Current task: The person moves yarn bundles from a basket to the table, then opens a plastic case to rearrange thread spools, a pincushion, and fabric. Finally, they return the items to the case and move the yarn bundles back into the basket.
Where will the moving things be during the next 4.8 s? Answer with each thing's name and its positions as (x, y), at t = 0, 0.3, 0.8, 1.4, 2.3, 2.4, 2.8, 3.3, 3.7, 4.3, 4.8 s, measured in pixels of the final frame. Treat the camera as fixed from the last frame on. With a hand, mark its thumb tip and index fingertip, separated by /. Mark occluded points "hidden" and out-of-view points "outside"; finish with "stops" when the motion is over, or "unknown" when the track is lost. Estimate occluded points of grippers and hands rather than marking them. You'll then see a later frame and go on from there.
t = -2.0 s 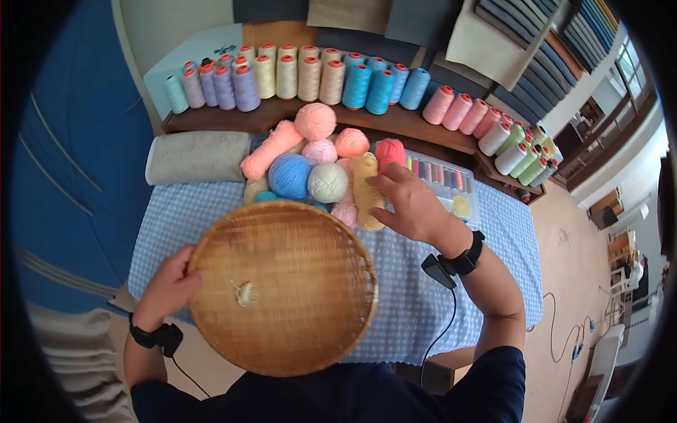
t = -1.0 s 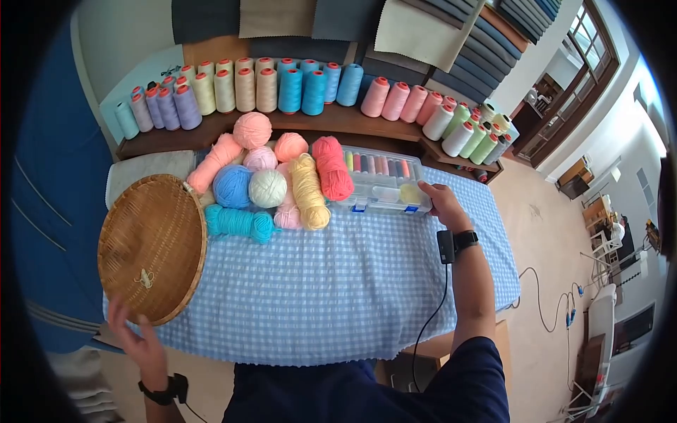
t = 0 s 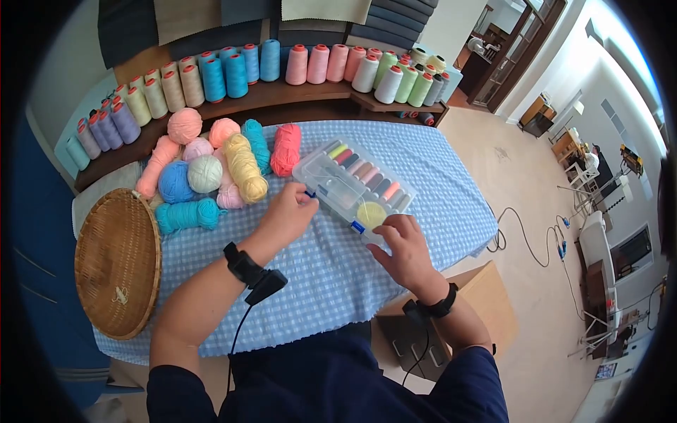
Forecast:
small clear plastic box: (337, 191) (337, 191) (337, 191) (337, 191) (349, 192) (348, 191) (334, 156) (326, 126) (326, 139) (311, 145) (311, 145)
round yellow needle case: (370, 215) (370, 215) (370, 215) (370, 215) (370, 215) (370, 213) (370, 205) (367, 208) (371, 215) (309, 206) (284, 193)
left hand: (316, 203)/(306, 193) (311, 180)/(306, 188) (311, 178)/(307, 187) (314, 165)/(318, 161) (341, 185)/(329, 160) (339, 183)/(328, 158) (320, 142)/(313, 128) (309, 128)/(292, 115) (312, 148)/(299, 135) (305, 264)/(294, 252) (292, 249)/(282, 241)
right hand: (371, 248)/(376, 232) (360, 241)/(358, 228) (369, 242)/(365, 220) (377, 231)/(380, 203) (369, 220)/(370, 207) (366, 218)/(366, 204) (374, 217)/(370, 202) (381, 221)/(362, 208) (380, 230)/(362, 202) (321, 218)/(296, 182) (343, 187)/(338, 173)

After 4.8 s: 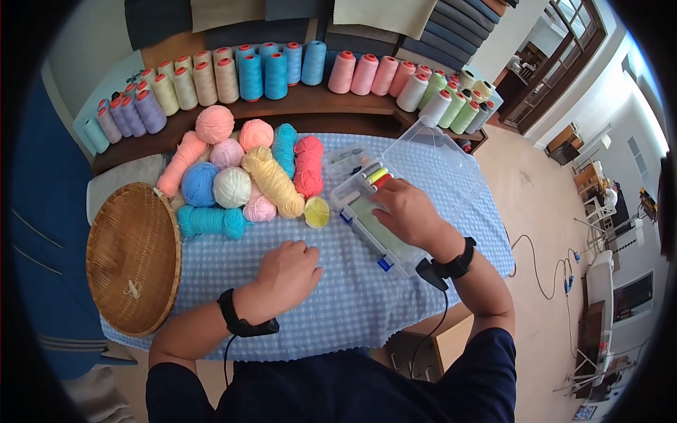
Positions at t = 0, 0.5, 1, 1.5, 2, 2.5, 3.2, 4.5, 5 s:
clear plastic divider tray: (379, 215) (385, 214) (389, 218) (340, 262) (296, 228) (260, 283) stops
folded green fabric: (370, 220) (370, 220) (370, 220) (370, 220) (370, 220) (370, 220) (374, 222) (347, 161) (344, 160)
left hand: (319, 274)/(309, 265) (330, 253)/(321, 244) (332, 274)/(326, 263) (291, 292)/(285, 263) (244, 240)/(219, 210) (234, 346)/(225, 342) (218, 334)/(218, 332) stops
right hand: (378, 218)/(375, 203) (416, 238)/(419, 228) (422, 229)/(429, 231) (391, 275)/(396, 269) (337, 198)/(333, 206) (379, 282)/(381, 276) (385, 240)/(394, 230) (360, 210)/(363, 203) (345, 189)/(357, 190)

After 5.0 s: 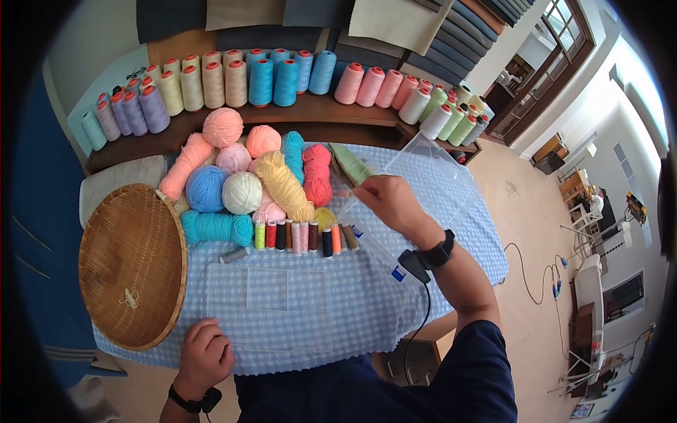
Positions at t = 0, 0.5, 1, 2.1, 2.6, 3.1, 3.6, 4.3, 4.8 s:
large clear plastic case with blue latches: (391, 233) (395, 231) (432, 235) (447, 227) (452, 234) stops
small clear plastic box: (363, 171) (363, 171) (363, 171) (363, 171) (363, 171) (363, 171) (369, 168) (362, 160) (398, 160)
dark green thread spool: (434, 246) (434, 246) (434, 246) (434, 246) (434, 246) (357, 274) (353, 258) stops
right hand: (357, 196)/(368, 198) (447, 213)/(442, 219) (500, 215)/(486, 220) (492, 242)/(484, 245) (450, 287)/(456, 278) (369, 287)/(367, 275) (372, 168)/(384, 170) (362, 171)/(357, 169) (408, 156)/(418, 146)

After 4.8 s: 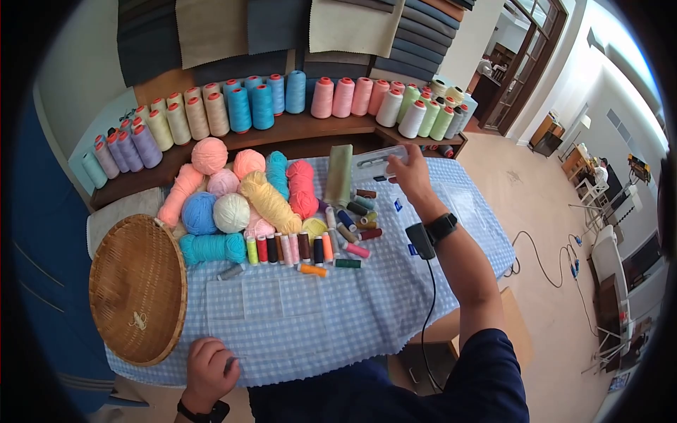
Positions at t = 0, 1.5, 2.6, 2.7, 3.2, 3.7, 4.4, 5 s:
small clear plastic box: (379, 163) (360, 294) (366, 293) (362, 293) (357, 296) (350, 278) (336, 267) (340, 272)
metal thread snips: (371, 162) (371, 162) (371, 162) (371, 162) (386, 207) (399, 254) hidden hidden
left hand: (235, 364)/(230, 358) (348, 308)/(353, 278) (350, 278)/(341, 275) (349, 272)/(340, 272) (347, 267)/(342, 262) (325, 255)/(318, 254) (316, 241)/(312, 240) (321, 246)/(316, 243)
right hand: (386, 157)/(397, 145) (378, 306)/(369, 294) (392, 290)/(385, 275) (385, 296)/(375, 284) (367, 295)/(350, 289) (397, 254)/(399, 247) (369, 272)/(356, 266) (369, 282)/(367, 278)

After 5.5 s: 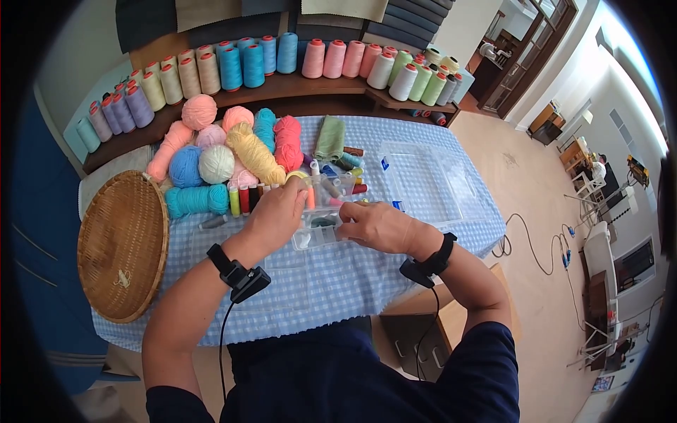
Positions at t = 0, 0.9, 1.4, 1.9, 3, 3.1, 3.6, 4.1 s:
small clear plastic box: (320, 224) (351, 256) (338, 249) (350, 232) (353, 210) stops
dark green thread spool: (327, 220) (327, 220) (327, 220) (327, 220) (308, 261) (314, 257) (295, 248) (290, 253)
orange thread spool: (288, 224) (288, 224) (288, 224) (288, 224) (300, 208) (287, 213) (283, 235) (279, 257)
left hand: (302, 195)/(298, 192) (329, 238)/(326, 232) (321, 260)/(331, 241) (282, 319)/(286, 313) (288, 218)/(291, 210) (284, 223)/(287, 204) (288, 259)/(278, 245) (274, 227)/(268, 202)
right hand: (353, 237)/(343, 233) (376, 195)/(375, 190) (374, 257)/(369, 236) (378, 244)/(372, 232) (319, 272)/(314, 254) (316, 269)/(314, 250) (300, 269)/(301, 255) (302, 232)/(296, 219)

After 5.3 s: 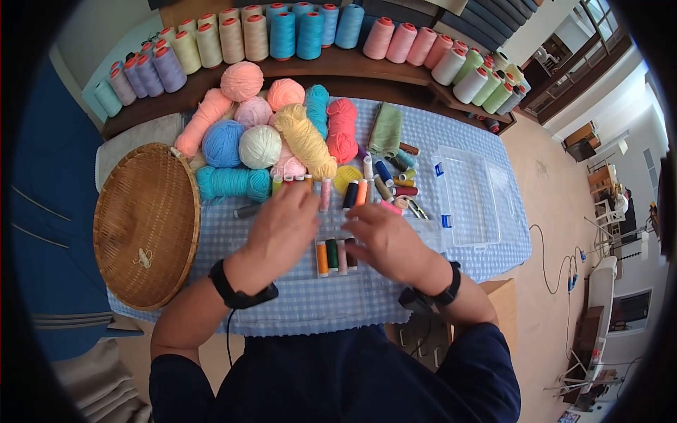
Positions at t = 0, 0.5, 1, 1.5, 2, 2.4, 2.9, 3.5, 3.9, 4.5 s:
gray thread spool: (248, 211) (248, 211) (248, 211) (248, 211) (248, 211) (248, 211) (242, 237) (237, 266) (239, 263) hidden
lime yellow thread spool: (277, 185) (277, 185) (277, 185) (279, 193) (281, 202) (299, 266) (298, 262) (298, 262) (298, 262) hidden
red thread spool: (288, 190) (288, 190) (288, 190) (286, 192) (295, 202) (309, 265) stops
black thread spool: (301, 191) (301, 191) (301, 191) (301, 191) (301, 191) (301, 191) (279, 221) (254, 256) (250, 265) hidden
light pink thread spool: (325, 195) (313, 226) (300, 261) (288, 260) (288, 260) (288, 260) (288, 260) (288, 260) (288, 260) hidden
left hand: (317, 231)/(321, 207) (307, 200)/(308, 191) (283, 280)/(282, 259) (279, 209)/(279, 185) (282, 211)/(278, 197) (292, 255)/(293, 244) (249, 221)/(249, 215) (242, 273)/(232, 257) (243, 275)/(231, 266) (342, 216)/(348, 201)
right hand: (351, 253)/(347, 234) (333, 209)/(328, 194) (315, 271)/(306, 256) (298, 213)/(294, 198) (295, 206)/(300, 194) (310, 255)/(312, 247) (305, 206)/(304, 201) (259, 266)/(257, 249) (297, 248)/(297, 239) (365, 209)/(362, 196)

